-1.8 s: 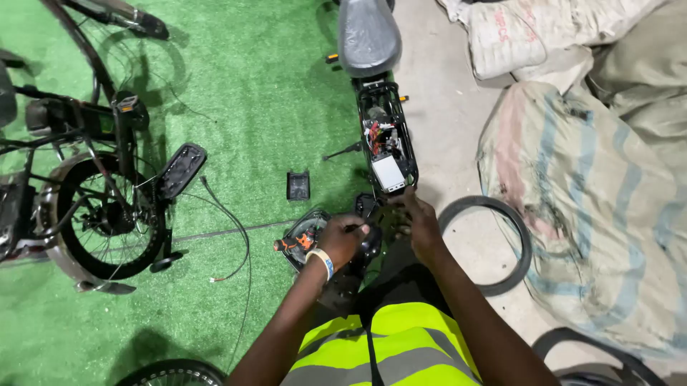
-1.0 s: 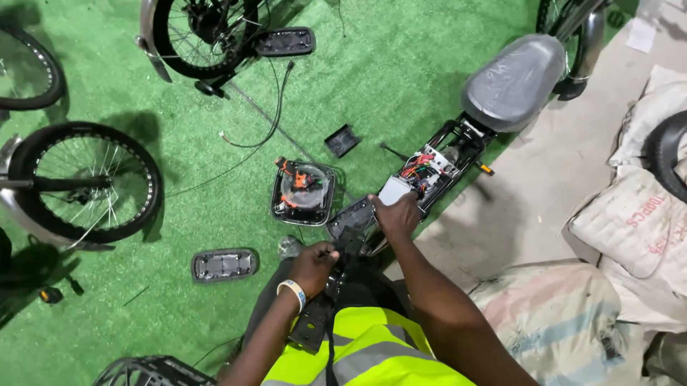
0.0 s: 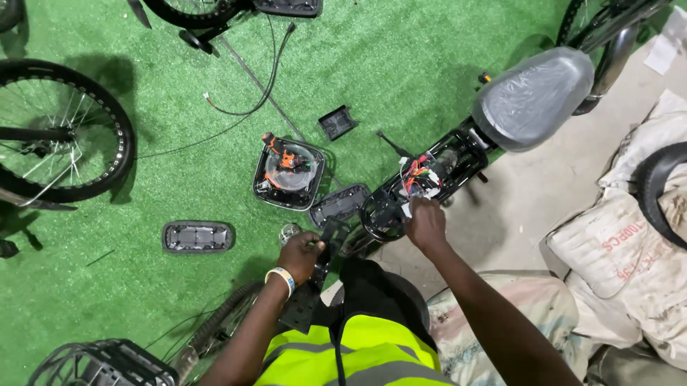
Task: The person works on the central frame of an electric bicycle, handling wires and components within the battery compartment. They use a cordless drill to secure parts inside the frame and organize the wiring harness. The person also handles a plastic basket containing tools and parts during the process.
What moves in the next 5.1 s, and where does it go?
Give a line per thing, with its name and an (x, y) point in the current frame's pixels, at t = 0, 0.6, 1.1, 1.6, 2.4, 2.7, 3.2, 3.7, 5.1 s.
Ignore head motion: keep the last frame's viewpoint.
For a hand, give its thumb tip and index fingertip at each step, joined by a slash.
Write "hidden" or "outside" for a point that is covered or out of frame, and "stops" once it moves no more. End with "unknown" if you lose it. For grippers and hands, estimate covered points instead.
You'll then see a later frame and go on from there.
silver controller box: (416, 208) (442, 211) stops
black metal bracket with flat plate: (312, 279) (359, 261) (358, 261) (363, 272) (371, 294) (377, 297) (379, 295) (365, 275) (357, 241)
left hand: (322, 245)/(323, 243) (360, 232)/(358, 228) (379, 231)/(374, 225) (385, 246)/(385, 237) (407, 264)/(400, 254) (408, 262)/(399, 256) (407, 261)/(400, 252) (380, 234)/(369, 242) (379, 222)/(370, 182)
right hand: (405, 222)/(415, 211) (438, 224)/(431, 220) (404, 227)/(403, 224) (398, 245)/(398, 238) (418, 250)/(412, 247) (424, 254)/(417, 249) (420, 260)/(413, 250) (420, 244)/(416, 239) (391, 215)/(394, 217)

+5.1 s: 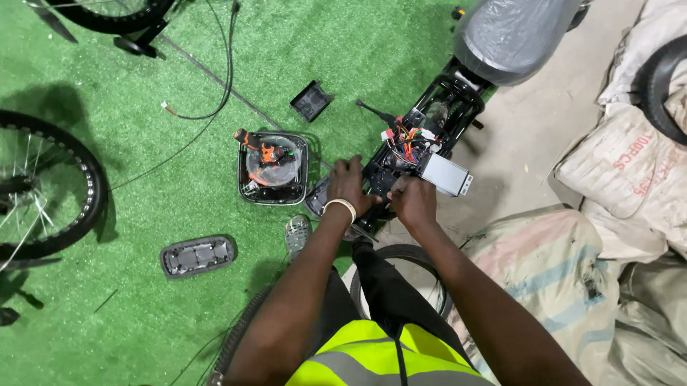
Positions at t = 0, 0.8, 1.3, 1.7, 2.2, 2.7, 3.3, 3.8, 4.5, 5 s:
left hand: (379, 201)/(359, 159) (389, 191)/(389, 184) (394, 191)/(391, 181) (392, 193)/(389, 183) (390, 197)/(385, 189) stops
right hand: (391, 190)/(395, 191) (404, 218)/(404, 218) (405, 216)/(405, 214) (388, 211)/(389, 208) (388, 202)/(384, 209) (384, 207)/(382, 212) (403, 218)/(402, 216) (400, 216)/(402, 216) (385, 210)/(384, 210) (384, 208)/(381, 209)

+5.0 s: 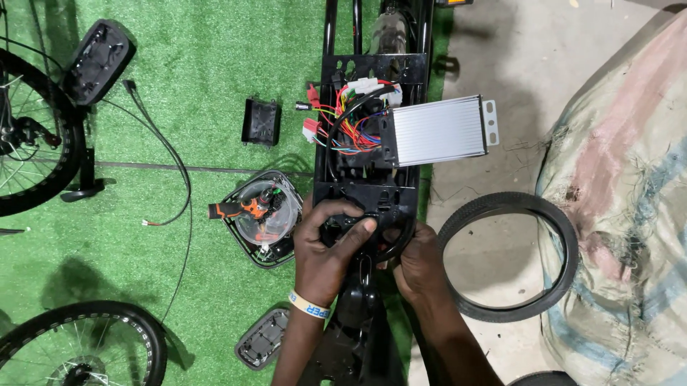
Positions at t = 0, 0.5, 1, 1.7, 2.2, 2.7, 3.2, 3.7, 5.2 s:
right hand: (385, 224)/(381, 229) (385, 227)/(383, 234) (380, 222)/(382, 228) (377, 221)/(377, 225) (381, 227)/(379, 222) (391, 210)/(391, 218) (390, 218)/(387, 217) (388, 223)/(379, 217) (387, 220)/(381, 213)

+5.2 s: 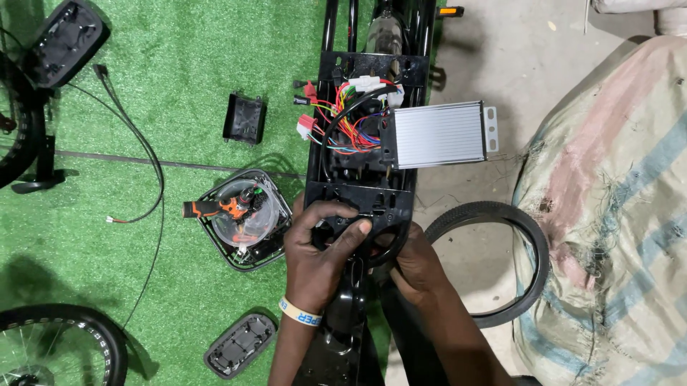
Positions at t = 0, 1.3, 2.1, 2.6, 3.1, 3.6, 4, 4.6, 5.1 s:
black metal bracket with flat plate: (346, 307) (348, 307) (351, 308) (348, 308) (351, 307) (351, 308) (352, 307) (368, 297) (362, 287)
left hand: (365, 225)/(352, 216) (366, 223)/(350, 214) (367, 222)/(350, 211) (366, 225)/(351, 216) (364, 224)/(351, 220) (361, 227)/(350, 222) (329, 232)/(335, 213) (327, 263)/(319, 226) (321, 267)/(321, 229)
right hand: (378, 225)/(371, 217) (371, 222)/(366, 210) (375, 215)/(372, 208) (369, 226)/(367, 216) (381, 222)/(383, 206) (378, 230)/(372, 228) (396, 271)/(395, 266) (397, 293)/(368, 295) (358, 285)/(362, 278)

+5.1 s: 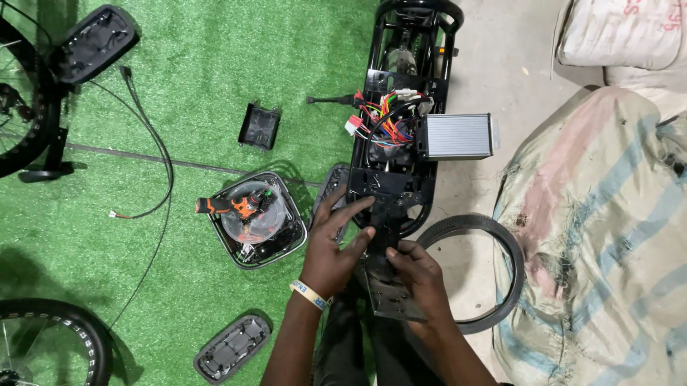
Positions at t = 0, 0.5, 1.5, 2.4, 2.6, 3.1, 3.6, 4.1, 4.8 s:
left hand: (369, 230)/(371, 200) (289, 246)/(274, 226) (244, 253)/(234, 245) (253, 230)/(249, 221) (255, 230)/(249, 222) (253, 228)/(245, 223) (257, 227)/(254, 221) (238, 233)/(236, 230) (241, 235)/(239, 232)
right hand: (390, 252)/(392, 247) (315, 259)/(315, 259) (265, 214)/(267, 210) (268, 208)/(265, 208) (268, 210)/(267, 207) (263, 209)/(265, 209) (252, 225)/(255, 224) (262, 209)/(261, 207) (245, 231)/(248, 228)

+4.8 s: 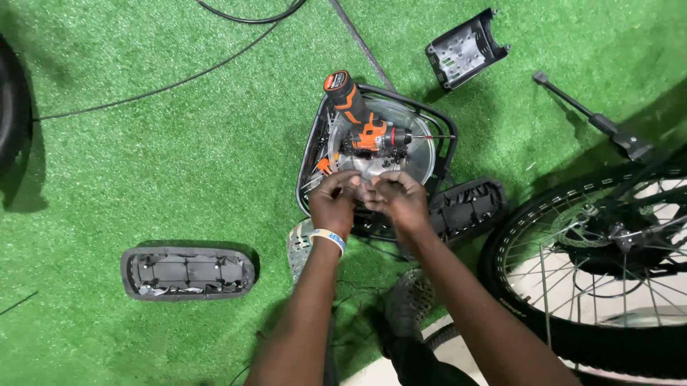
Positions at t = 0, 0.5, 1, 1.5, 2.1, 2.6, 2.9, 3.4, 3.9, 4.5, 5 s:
left hand: (356, 178)/(357, 172) (477, 286)/(470, 270) unknown
right hand: (376, 181)/(377, 177) (521, 287)/(517, 283) unknown

